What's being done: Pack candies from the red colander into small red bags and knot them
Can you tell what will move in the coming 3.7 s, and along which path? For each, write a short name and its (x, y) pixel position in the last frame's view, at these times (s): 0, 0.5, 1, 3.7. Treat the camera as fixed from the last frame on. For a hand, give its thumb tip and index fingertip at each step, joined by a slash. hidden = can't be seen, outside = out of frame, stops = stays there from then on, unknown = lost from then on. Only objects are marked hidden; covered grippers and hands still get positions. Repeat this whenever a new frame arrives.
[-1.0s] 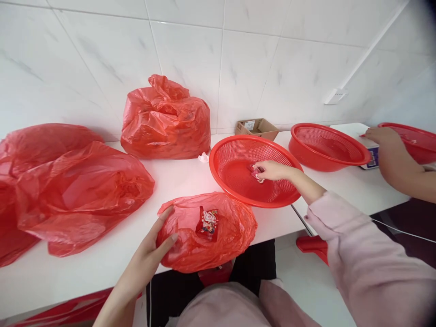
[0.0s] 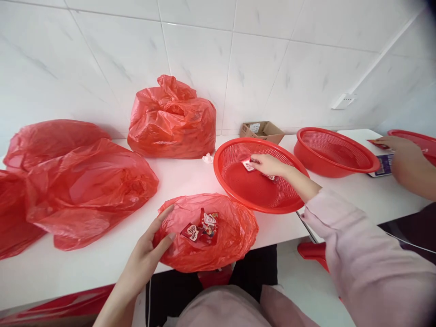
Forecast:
small red plastic bag: (206, 233) (203, 233) (204, 235) (180, 241)
red candy packet with white label: (249, 164) (187, 230) (187, 230) hidden
left hand: (175, 228)/(172, 206) (172, 227)/(167, 203) (172, 227)/(167, 204) (136, 200)/(131, 173)
right hand: (250, 163)/(250, 166) (245, 159)/(243, 152) (258, 171)/(256, 168) (214, 172)/(182, 145)

